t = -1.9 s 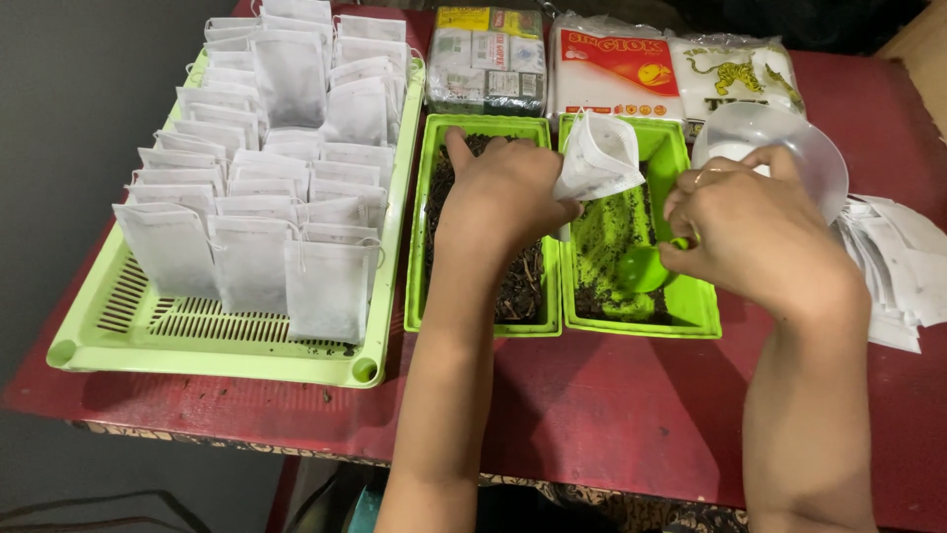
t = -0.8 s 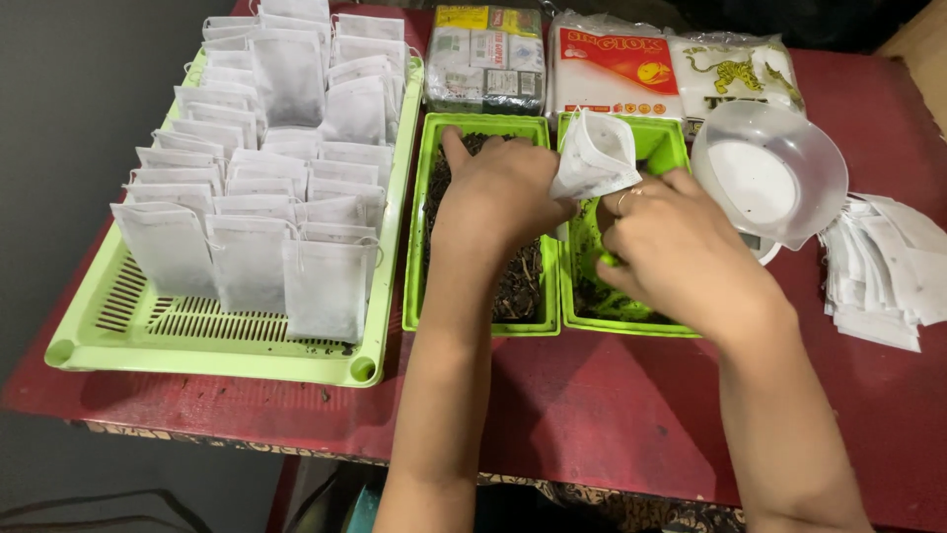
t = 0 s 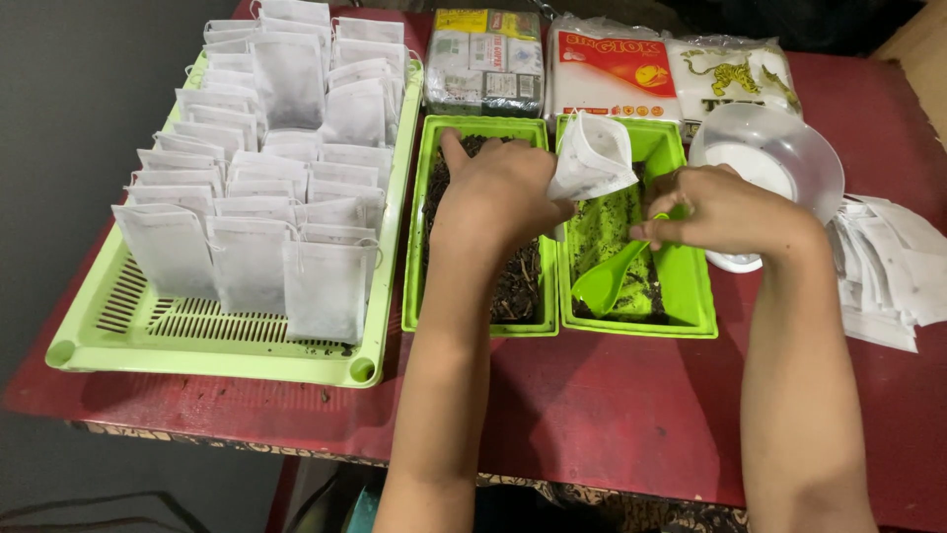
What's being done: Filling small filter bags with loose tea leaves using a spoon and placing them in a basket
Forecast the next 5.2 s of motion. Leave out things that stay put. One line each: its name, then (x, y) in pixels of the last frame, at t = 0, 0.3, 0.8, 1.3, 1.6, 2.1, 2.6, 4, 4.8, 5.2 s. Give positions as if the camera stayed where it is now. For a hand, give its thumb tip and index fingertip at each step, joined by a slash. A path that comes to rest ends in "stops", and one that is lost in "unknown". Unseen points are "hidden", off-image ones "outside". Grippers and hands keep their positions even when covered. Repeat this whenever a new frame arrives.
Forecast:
green plastic spoon: (616, 269) (621, 272) (654, 241) (741, 145) (728, 140) (741, 118) (618, 245) (679, 272) (639, 258) (611, 263)
white filter bag: (589, 163) (589, 164) (587, 165) (601, 186) (613, 188) (592, 168) (583, 162) stops
left hand: (573, 208)/(545, 202) (574, 209)/(545, 202) (570, 208)/(538, 211) (558, 225)/(553, 235) (600, 229)/(560, 230) (576, 210)/(547, 226) (552, 206)/(539, 221) (561, 203)/(535, 207) stops
right hand: (632, 236)/(661, 256) (645, 233)/(677, 257) (704, 202)/(720, 229) (849, 108)/(836, 151) (808, 119)/(814, 130) (823, 114)/(865, 109) (615, 247)/(646, 247) (711, 239)/(731, 240) (679, 227)/(695, 248) (633, 254)/(664, 247)

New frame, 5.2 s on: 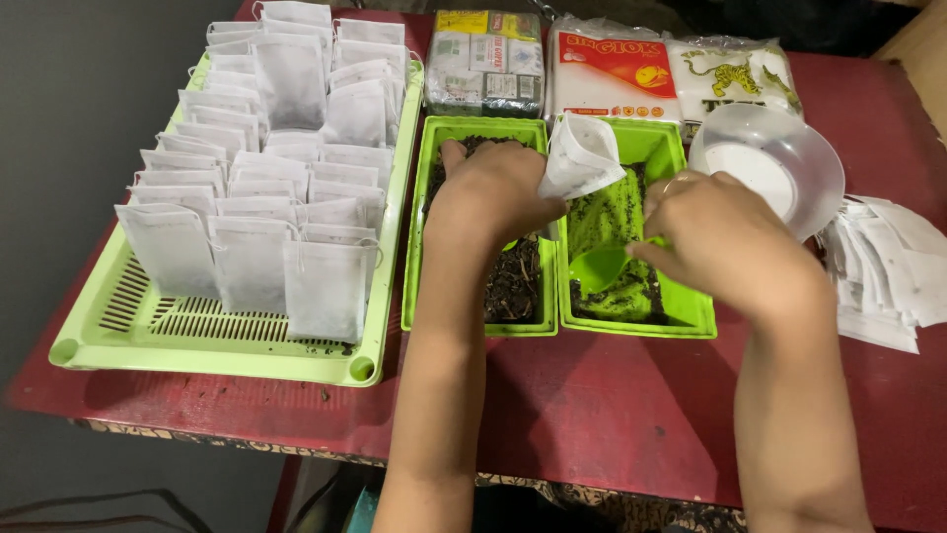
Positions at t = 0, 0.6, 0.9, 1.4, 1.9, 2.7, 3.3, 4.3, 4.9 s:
green plastic spoon: (610, 262) (624, 274) (633, 270) (725, 158) (688, 114) (573, 147) (543, 190) (543, 184) (536, 199)
white filter bag: (579, 163) (579, 162) (580, 163) (566, 167) (592, 178) (496, 141) stops
left hand: (552, 201)/(537, 208) (560, 205)/(536, 201) (559, 202)/(534, 208) (525, 209)/(523, 219) (576, 216)/(550, 221) (502, 182)/(467, 184) stops
right hand: (631, 254)/(663, 247) (655, 254)/(669, 261) (679, 234)/(702, 263) (815, 141)/(823, 192) (764, 124)/(778, 115) (569, 172)/(594, 169) (566, 206)/(581, 216) (568, 220)/(576, 228) (559, 228)/(571, 232)

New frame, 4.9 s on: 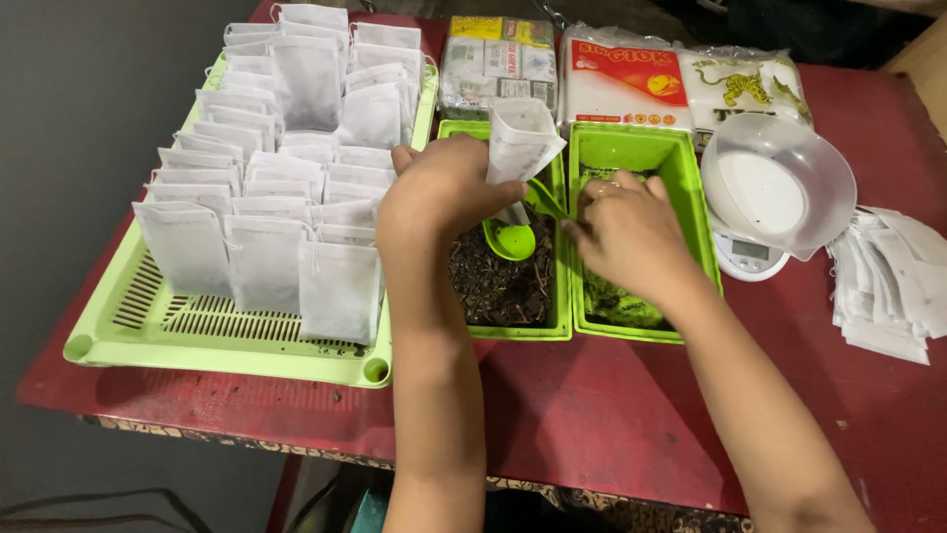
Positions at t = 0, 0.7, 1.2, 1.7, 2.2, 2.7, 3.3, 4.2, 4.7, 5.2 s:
green plastic spoon: (550, 204) (577, 188) (644, 143) (656, 142) (652, 124) (689, 150) (650, 278) stops
white filter bag: (521, 147) (515, 150) (524, 176) (572, 177) (553, 166) (554, 154) (588, 144) (661, 158) (668, 141) (708, 81)
left hand: (524, 189)/(485, 186) (516, 189)/(481, 186) (504, 214)/(491, 208) (558, 211)/(536, 220) (551, 195)/(526, 190) (552, 190)/(520, 188) (584, 175)/(550, 188) (626, 162)/(620, 153) (657, 204)/(639, 174) (679, 180)/(664, 120)
right hand: (573, 233)/(585, 238) (621, 188)/(623, 228) (708, 155)/(721, 211) (709, 161)/(711, 201) (692, 142)/(711, 160) (743, 154)/(748, 177) (687, 216)/(686, 210) (729, 130)/(720, 147) (726, 128)/(714, 135) (692, 156)/(690, 148)

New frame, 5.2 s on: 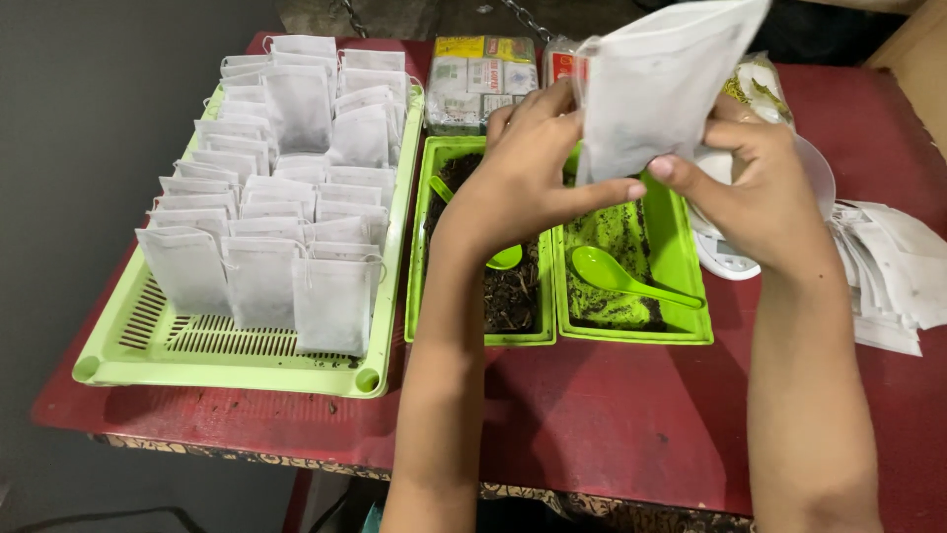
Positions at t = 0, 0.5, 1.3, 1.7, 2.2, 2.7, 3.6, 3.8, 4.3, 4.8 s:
white filter bag: (658, 92) (684, 113) (673, 149) (675, 125) (684, 147) (681, 147) (663, 139) (656, 133) (699, 130) (684, 136)
left hand: (637, 185)/(624, 129) (628, 189)/(606, 166) (653, 203)/(625, 173) (648, 214)/(621, 166) (638, 224)/(622, 190) (640, 179)/(625, 183) (627, 160)/(606, 160) (607, 143)/(594, 136) (634, 206)/(604, 199) (639, 212)/(614, 194)
right hand: (651, 162)/(649, 154) (663, 163)/(665, 141) (643, 184)/(650, 148) (689, 137)/(697, 178) (638, 177)/(649, 133) (638, 171)/(641, 151) (634, 174)/(639, 142) (645, 158)/(656, 144) (659, 157)/(669, 121) (647, 164)/(659, 115)

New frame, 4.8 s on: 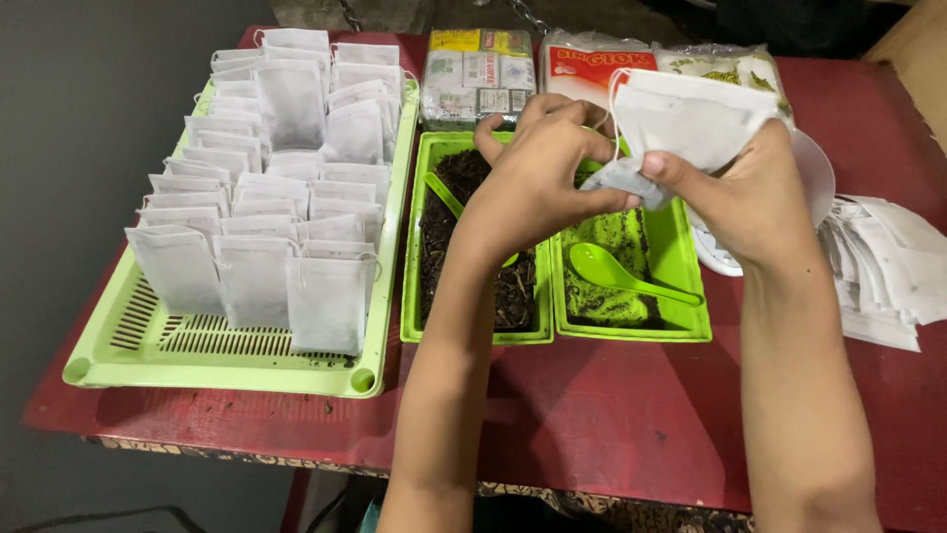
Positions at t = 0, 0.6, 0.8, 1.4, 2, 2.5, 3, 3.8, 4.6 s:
white filter bag: (682, 130) (653, 113) (667, 127) (629, 126) (631, 118) (672, 117) (809, 105) (773, 130) (776, 127)
left hand: (636, 209)/(611, 189) (629, 149)/(619, 136) (629, 156)/(596, 150) (584, 142)/(574, 150) (587, 132)/(580, 131) (626, 119)/(625, 120) (765, 101)/(770, 108) (746, 105)/(737, 87) (744, 90)/(721, 93)
right hand: (644, 159)/(656, 109) (647, 155)/(633, 139) (639, 159)/(641, 154) (655, 137)/(647, 153) (667, 125)/(675, 116) (701, 135)/(717, 124) (844, 120)/(858, 113) (840, 146)/(841, 134) (835, 130)/(830, 126)

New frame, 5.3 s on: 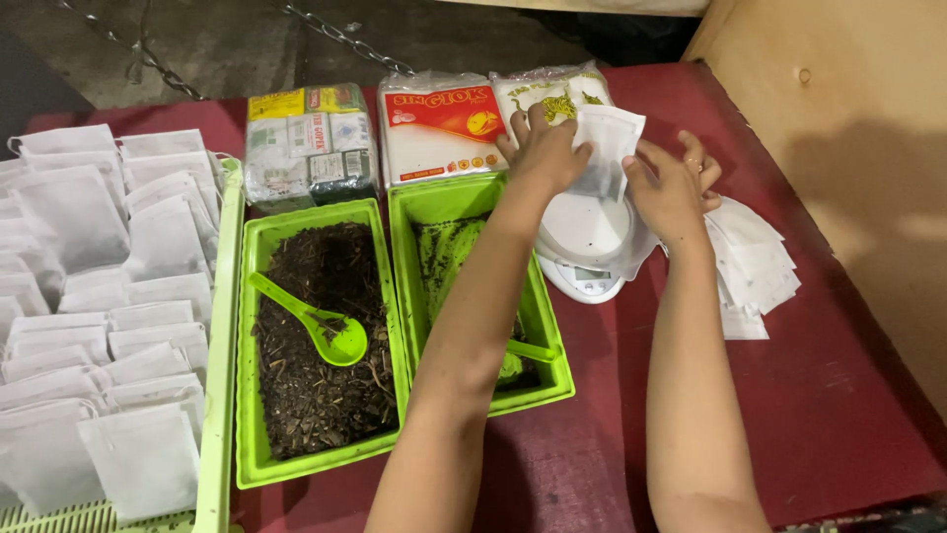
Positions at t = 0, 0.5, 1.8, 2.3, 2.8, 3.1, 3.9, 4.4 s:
white filter bag: (604, 151) (612, 156) (36, 209) (62, 248) (63, 248) (80, 247) stops
left hand: (590, 139)/(573, 127) (573, 152)/(578, 158) outside outside/(1, 257) outside (41, 285)/(68, 269) (335, 203)/(330, 184) (609, 196)/(615, 190)
right hand: (630, 158)/(638, 146) (643, 161)/(647, 159) (79, 206)/(85, 204) (77, 241)/(84, 242) (81, 235)/(81, 202) (88, 262)/(97, 252) (355, 174)/(337, 174) (664, 166)/(652, 160)

